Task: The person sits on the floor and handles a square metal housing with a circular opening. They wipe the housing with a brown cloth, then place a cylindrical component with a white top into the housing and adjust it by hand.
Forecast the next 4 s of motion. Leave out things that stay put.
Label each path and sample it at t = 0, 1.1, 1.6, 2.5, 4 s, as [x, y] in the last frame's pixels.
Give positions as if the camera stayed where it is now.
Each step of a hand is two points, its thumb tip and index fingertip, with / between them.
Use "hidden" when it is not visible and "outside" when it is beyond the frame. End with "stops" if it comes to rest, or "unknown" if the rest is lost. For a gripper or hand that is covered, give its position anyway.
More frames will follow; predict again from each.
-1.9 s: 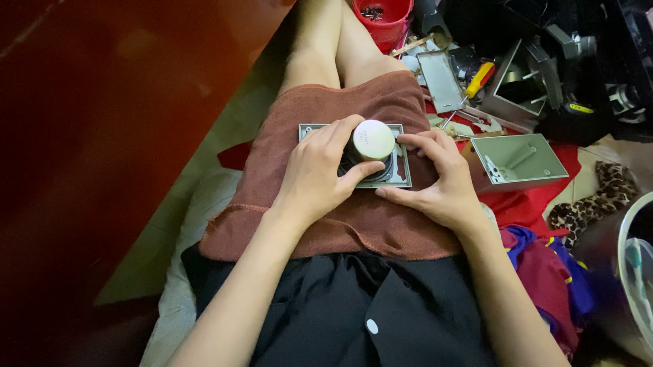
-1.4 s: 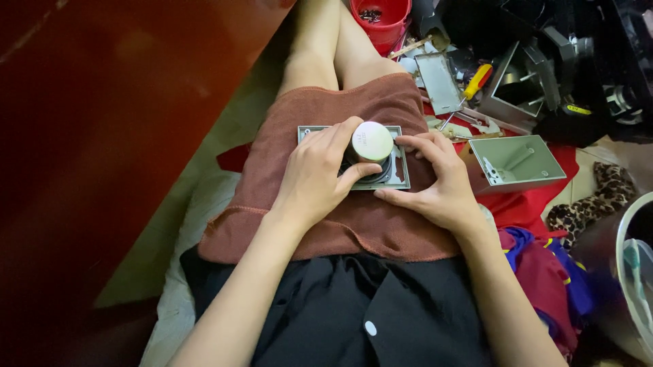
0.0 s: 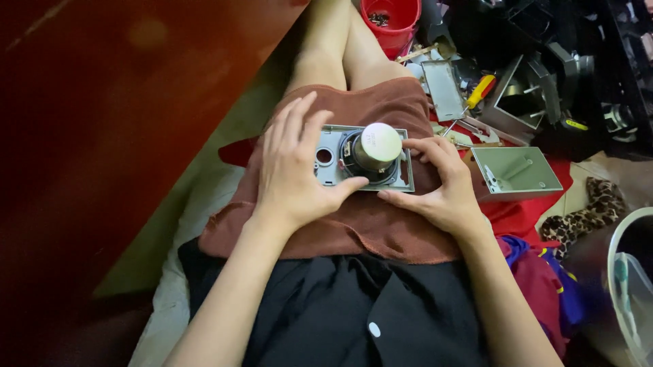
left hand: [359, 179]/[330, 116] [364, 183]/[345, 135] [367, 184]/[343, 138] stops
right hand: [383, 198]/[399, 145] [378, 185]/[395, 137] [402, 182]/[409, 152] [394, 186]/[402, 160] [392, 187]/[399, 162]

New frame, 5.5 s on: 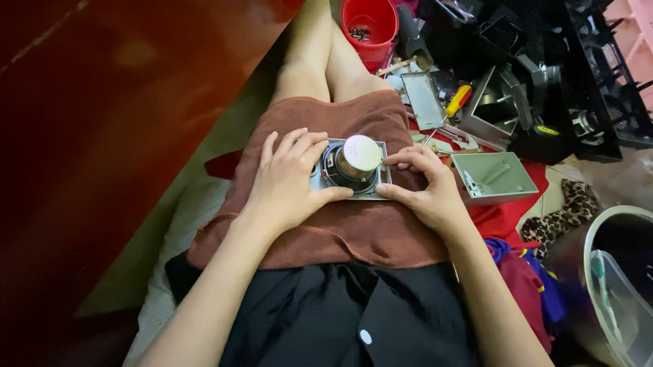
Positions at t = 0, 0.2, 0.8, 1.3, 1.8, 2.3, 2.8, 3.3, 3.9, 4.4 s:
left hand: [352, 194]/[327, 146] [352, 195]/[326, 145] [352, 196]/[326, 144] [353, 197]/[329, 144] [352, 204]/[320, 124] [350, 212]/[309, 116] [349, 211]/[310, 119] stops
right hand: [376, 192]/[383, 160] [375, 192]/[382, 160] [374, 191]/[382, 160] [375, 191]/[383, 159] [365, 189]/[384, 145] [352, 186]/[350, 130] [350, 198]/[349, 134] [335, 173]/[366, 145] [340, 178]/[364, 143] [342, 179]/[362, 140]

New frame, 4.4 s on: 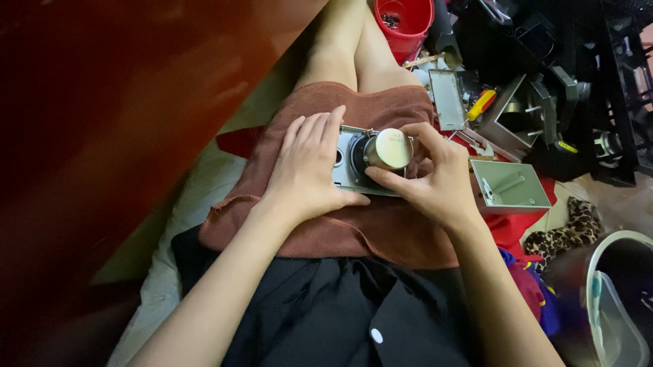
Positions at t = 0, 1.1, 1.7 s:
right hand: [366, 172]/[393, 133] [453, 142]/[435, 150] [436, 158]/[429, 154]

